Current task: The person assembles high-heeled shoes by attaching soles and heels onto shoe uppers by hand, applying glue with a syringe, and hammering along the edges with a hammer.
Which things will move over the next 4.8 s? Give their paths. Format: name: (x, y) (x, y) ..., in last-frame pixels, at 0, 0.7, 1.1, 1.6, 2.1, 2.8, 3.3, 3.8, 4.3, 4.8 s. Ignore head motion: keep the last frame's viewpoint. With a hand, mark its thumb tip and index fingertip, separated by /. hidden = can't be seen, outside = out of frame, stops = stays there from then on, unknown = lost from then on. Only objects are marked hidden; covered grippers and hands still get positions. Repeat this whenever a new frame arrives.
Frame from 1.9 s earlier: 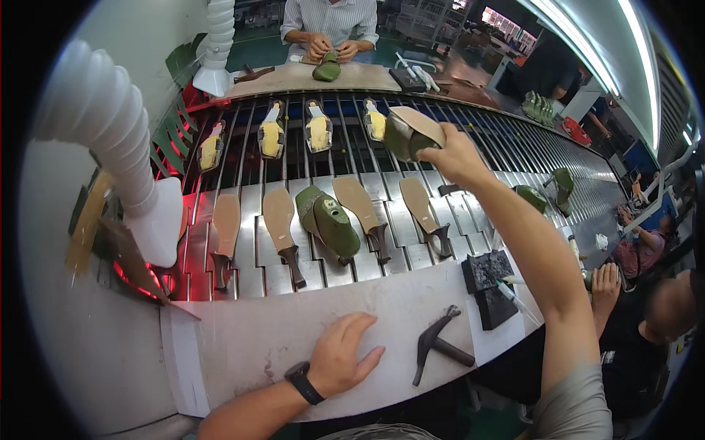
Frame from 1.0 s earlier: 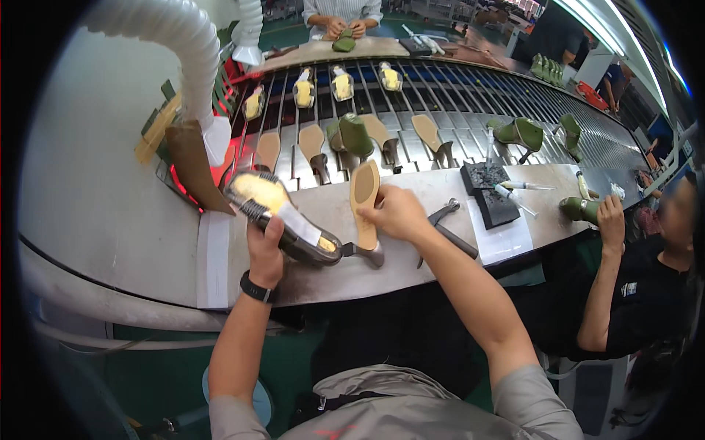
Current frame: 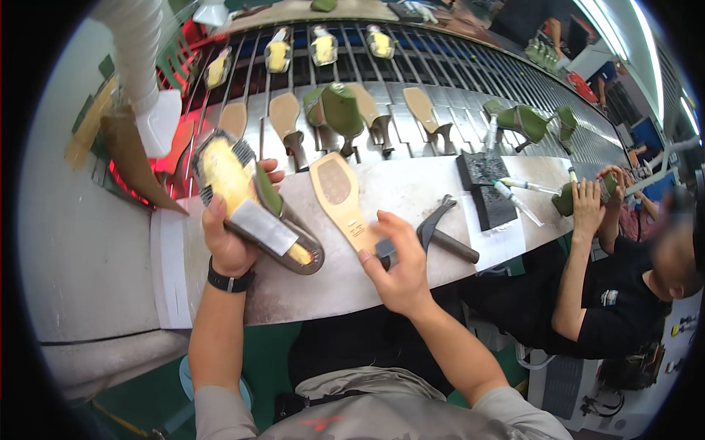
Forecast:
shoe upper on green last: (253, 207) (305, 226) (325, 246) (296, 286) (295, 288) (284, 288) (340, 271) (298, 313) (305, 280) (260, 293)
tan sole with metallic high heel: (346, 209) (408, 300) (384, 313) (342, 330) (339, 329) (332, 334) (335, 336) (357, 293) (363, 266) (317, 304)
left hand: (210, 193)/(257, 155) (286, 235)/(311, 170) (321, 214)/(330, 148) (288, 344)/(348, 221) (325, 360)/(351, 237) (292, 331)/(344, 244) (303, 258)/(355, 249) (269, 237)/(355, 185) (291, 196)/(339, 143) (256, 269)/(286, 195)
right hand: (365, 247)/(377, 227) (402, 315)/(392, 308) (369, 337)/(361, 329) (357, 339)/(341, 348) (355, 344)/(336, 346) (344, 346)/(331, 355) (345, 356)/(336, 364) (388, 291)/(349, 298) (398, 234)/(357, 251) (341, 312)/(326, 320)

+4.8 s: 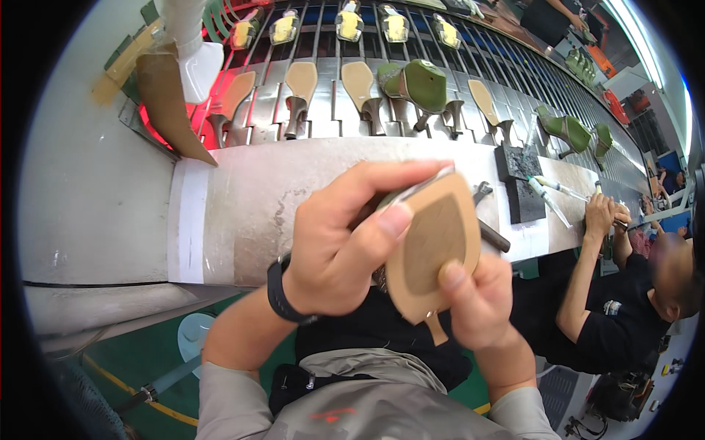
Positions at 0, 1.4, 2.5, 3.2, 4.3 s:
shoe upper on green last: (388, 236) (368, 232) (440, 215) (350, 251) (339, 246)
tan sole with metallic high heel: (432, 253) (417, 227) (404, 244) (371, 259) (360, 255)
left hand: (400, 211)/(421, 151) (400, 77)/(418, 76) (420, 161)/(440, 139) (300, 139)/(349, 175) (320, 152)/(378, 192)
right hand: (445, 263)/(417, 272) (454, 230)/(422, 254) (405, 235)/(443, 164) (401, 288)/(418, 246) (384, 260)/(349, 251)

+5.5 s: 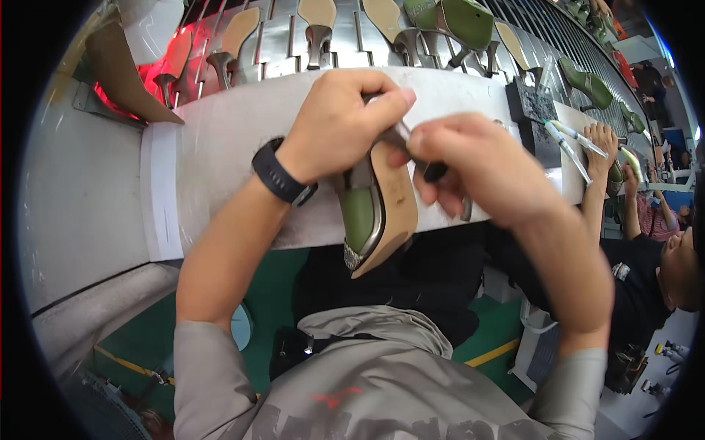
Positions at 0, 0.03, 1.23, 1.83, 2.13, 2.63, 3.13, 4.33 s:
shoe upper on green last: (359, 192) (360, 193) (366, 192) (370, 193) (372, 191) (372, 191) (377, 193) (336, 175)
tan sole with metallic high heel: (394, 187) (396, 185) (403, 177) (407, 172) (407, 170) (408, 168) (411, 170) (349, 205)
left hand: (405, 93)/(397, 107) (407, 90)/(398, 106) (410, 93)/(404, 100) (414, 91)/(403, 98) (417, 91)/(405, 96) (417, 91)/(405, 95) (418, 86)/(403, 91) (328, 229)/(307, 163)
right hand: (415, 140)/(402, 166) (418, 137)/(414, 166) (379, 154)/(382, 148) (384, 163)/(384, 138) (386, 164)/(386, 138) (391, 169)/(387, 138) (394, 171)/(399, 124) (363, 213)/(359, 156)

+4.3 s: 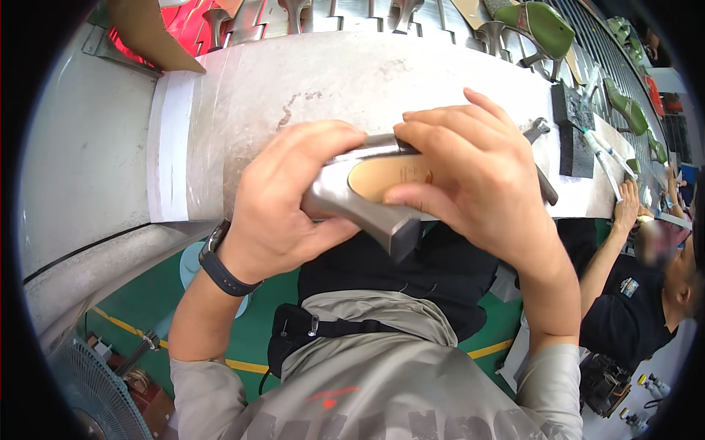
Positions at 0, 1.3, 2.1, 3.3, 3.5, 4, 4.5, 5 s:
shoe upper on green last: (380, 144) (416, 133) (417, 135) (435, 135) (439, 132) (448, 124) (450, 134) (455, 138)
tan sole with metallic high heel: (391, 179) (418, 177) (424, 178) (449, 161) (459, 156) (471, 141) (469, 146) (470, 156)
dark cobbler's hammer: (538, 165) (538, 165) (538, 165) (538, 165) (526, 154) (588, 103) (560, 115) (563, 122)
left hand: (361, 204)/(349, 125) (389, 200)/(404, 132) (389, 188)/(417, 138) (427, 161)/(441, 98) (453, 139)/(452, 84) (467, 143)/(461, 76) (460, 163)/(459, 75) (463, 169)/(469, 68)
right hand: (404, 191)/(410, 127) (425, 185)/(426, 121) (423, 186)/(428, 127) (512, 161)/(527, 126) (525, 177)/(524, 136) (544, 100)/(529, 84) (531, 133)/(515, 111) (532, 139)/(514, 120)

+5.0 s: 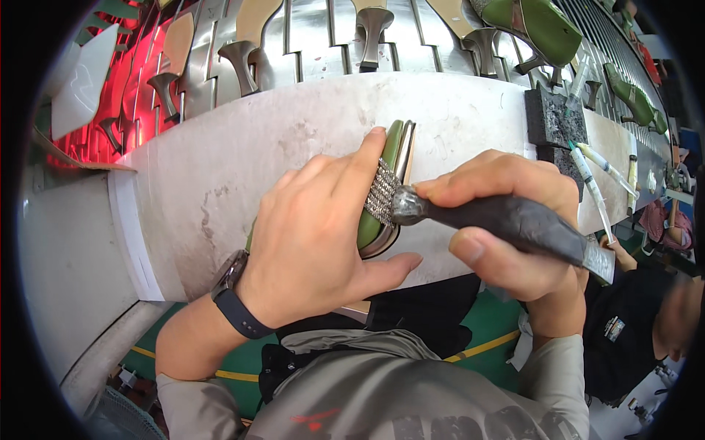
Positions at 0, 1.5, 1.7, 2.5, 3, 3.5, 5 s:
shoe upper on green last: (372, 220) (331, 219) (338, 216) (367, 202) (280, 312) (291, 355) (283, 252)
tan sole with metallic high heel: (391, 240) (348, 255) (354, 254) (386, 217) (340, 314) (386, 387) (320, 234)
dark cobbler's hammer: (501, 222) (355, 348) (362, 348) (532, 134) (537, 317) hidden (392, 379)
left hand: (392, 244)/(384, 121) (323, 226)/(331, 173) (329, 228)/(337, 175) (376, 222)/(366, 125) (387, 330)/(387, 185) (411, 353)/(462, 372) (330, 310)/(324, 301)
right hand: (457, 236)/(445, 194) (340, 324)/(347, 299) (349, 316)/(362, 291) (453, 97)/(440, 92) (505, 218)/(488, 185) unknown

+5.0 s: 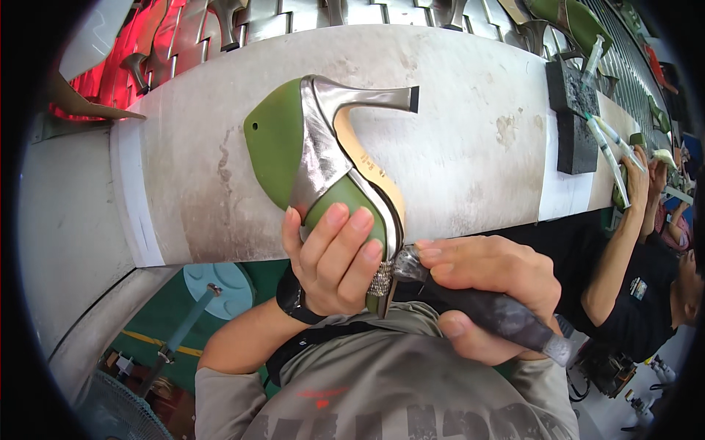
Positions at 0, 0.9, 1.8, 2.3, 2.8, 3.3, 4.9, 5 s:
shoe upper on green last: (325, 187) (343, 195) (338, 189) (329, 188) (325, 190) (322, 190) (359, 202) (352, 204)
tan sole with metallic high heel: (369, 167) (388, 170) (382, 172) (377, 179) (369, 175) (362, 167) (398, 184) (394, 186)
dark cobbler's hammer: (479, 305) (448, 134) (444, 130) (421, 89) (417, 78) (542, 351) (486, 169) (486, 169)
white glue syringe with teal tip: (608, 156) (608, 156) (608, 156) (608, 156) (608, 156) (608, 156) (586, 222) (548, 256)
left hand: (373, 256)/(373, 240) (397, 267)/(399, 262) (394, 260)/(389, 252) (389, 258)/(387, 250) (386, 251)/(383, 246) (401, 249)/(374, 228) (411, 271)/(411, 245) (415, 270)/(417, 245)
right hand: (435, 310)/(440, 269) (395, 169)/(391, 147) (388, 139)/(390, 126) (347, 118)/(362, 116) (330, 137)/(363, 140) (548, 349)/(538, 298) (583, 274)/(585, 212) (545, 335)/(554, 254)

